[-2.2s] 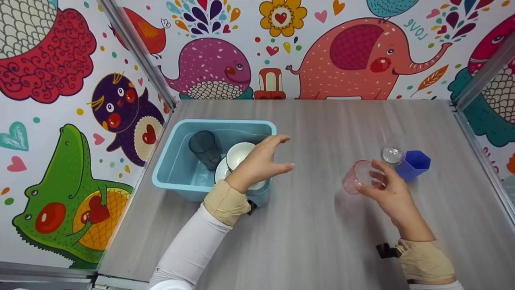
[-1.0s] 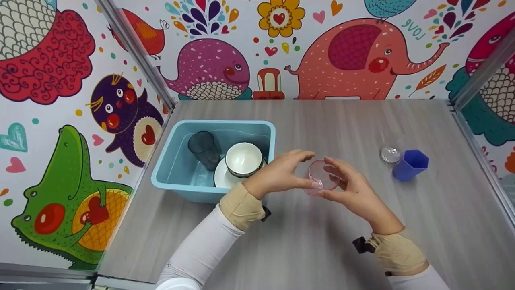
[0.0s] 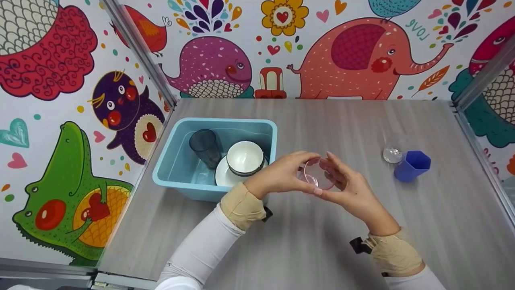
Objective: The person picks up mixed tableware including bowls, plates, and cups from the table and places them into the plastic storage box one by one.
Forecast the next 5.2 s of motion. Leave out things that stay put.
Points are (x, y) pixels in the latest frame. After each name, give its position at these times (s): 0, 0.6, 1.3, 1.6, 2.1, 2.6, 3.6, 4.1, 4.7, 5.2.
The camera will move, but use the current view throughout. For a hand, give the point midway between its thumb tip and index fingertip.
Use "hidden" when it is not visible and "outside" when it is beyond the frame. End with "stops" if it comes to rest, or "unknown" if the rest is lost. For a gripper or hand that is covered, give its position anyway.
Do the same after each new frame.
translucent pink cup: (315, 174) (308, 169) (300, 151) (292, 146) (279, 140) (256, 132) (206, 122) (200, 126) (203, 133) (205, 138)
left hand: (322, 178) (314, 170) (302, 152) (294, 146) (281, 139) (259, 130) (204, 117) (197, 119) (201, 128) (201, 132)
right hand: (320, 174) (314, 173) (297, 178) (286, 179) (273, 174) (263, 174) stops

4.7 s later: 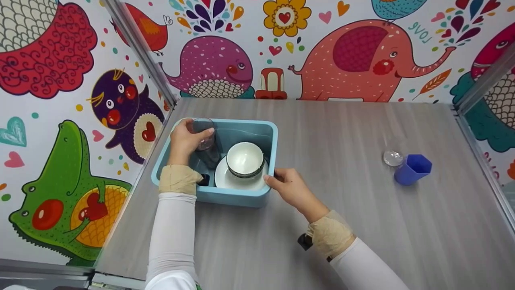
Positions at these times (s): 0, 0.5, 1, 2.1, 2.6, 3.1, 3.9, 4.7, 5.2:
translucent pink cup: (203, 134) (206, 139) (206, 141) stops
left hand: (201, 128) (201, 132) (203, 139) (204, 143) (203, 143) (204, 143) (206, 130) (216, 125) (216, 126)
right hand: (263, 180) (263, 179) (264, 179) (269, 174) (322, 163) (357, 161) (381, 160) (388, 157) (388, 156)

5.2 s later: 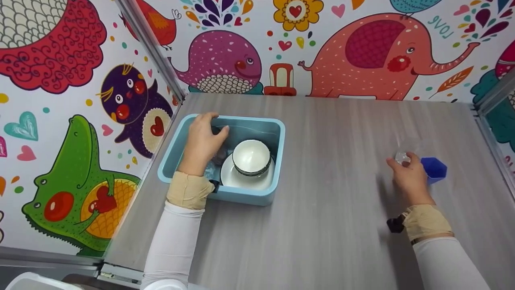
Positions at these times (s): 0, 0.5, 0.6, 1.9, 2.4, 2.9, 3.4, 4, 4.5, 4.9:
clear colorless cup: (406, 152) (406, 152) (404, 152) (404, 148) (404, 148) (400, 152) (391, 159) (386, 164) (374, 168) (360, 168)
left hand: (222, 124) (222, 123) (221, 124) (222, 125) (225, 127) (228, 127) (235, 130) (254, 136) (268, 141) (288, 147)
right hand: (400, 158) (395, 162) (396, 162) (406, 150) (412, 147) (407, 149) (398, 152) (388, 159) (372, 162) (359, 163)

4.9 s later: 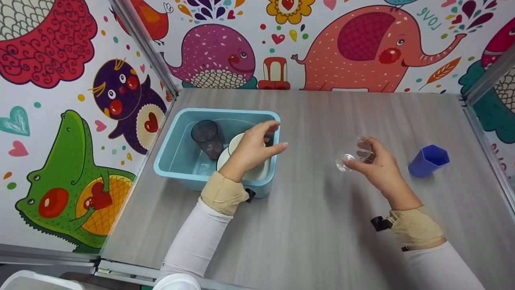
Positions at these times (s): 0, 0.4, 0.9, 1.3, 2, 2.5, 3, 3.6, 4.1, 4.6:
clear colorless cup: (354, 155) (340, 157) (330, 159) (323, 159) (319, 160) (315, 157) (301, 146) (279, 136) (244, 127) (215, 127)
left hand: (283, 138) (301, 147) (315, 156) (321, 161) (321, 163) (318, 158) (303, 148) (280, 137) (245, 127) (216, 124)
right hand: (353, 152) (339, 155) (326, 160) (320, 161) (317, 163) (314, 163) (304, 167) (285, 171) (271, 171) (265, 173)

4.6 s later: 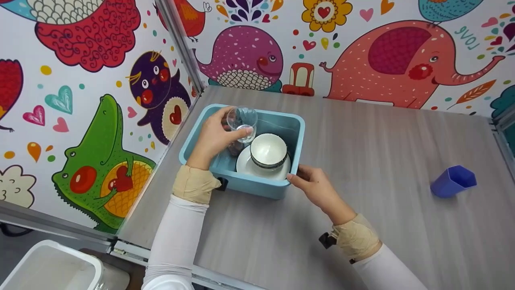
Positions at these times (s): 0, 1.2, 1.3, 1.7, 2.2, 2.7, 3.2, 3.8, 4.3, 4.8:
clear colorless cup: (242, 124) (234, 116) (235, 116) (235, 118) (238, 122) (240, 122) (240, 124) (241, 124) stops
left hand: (244, 121) (229, 112) (229, 112) (228, 116) (231, 121) (230, 121) (228, 130) (228, 128) (227, 123) (232, 121)

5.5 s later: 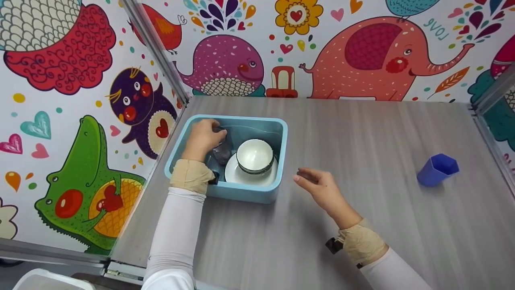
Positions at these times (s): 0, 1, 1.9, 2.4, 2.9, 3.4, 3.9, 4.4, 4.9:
left hand: (221, 131) (239, 125) (254, 130) (258, 132) (261, 134) (271, 134) (279, 136) (282, 138) (283, 139)
right hand: (295, 177) (342, 170) (389, 171) (410, 178) (417, 181) (437, 177) (442, 174) (440, 171) (440, 169)

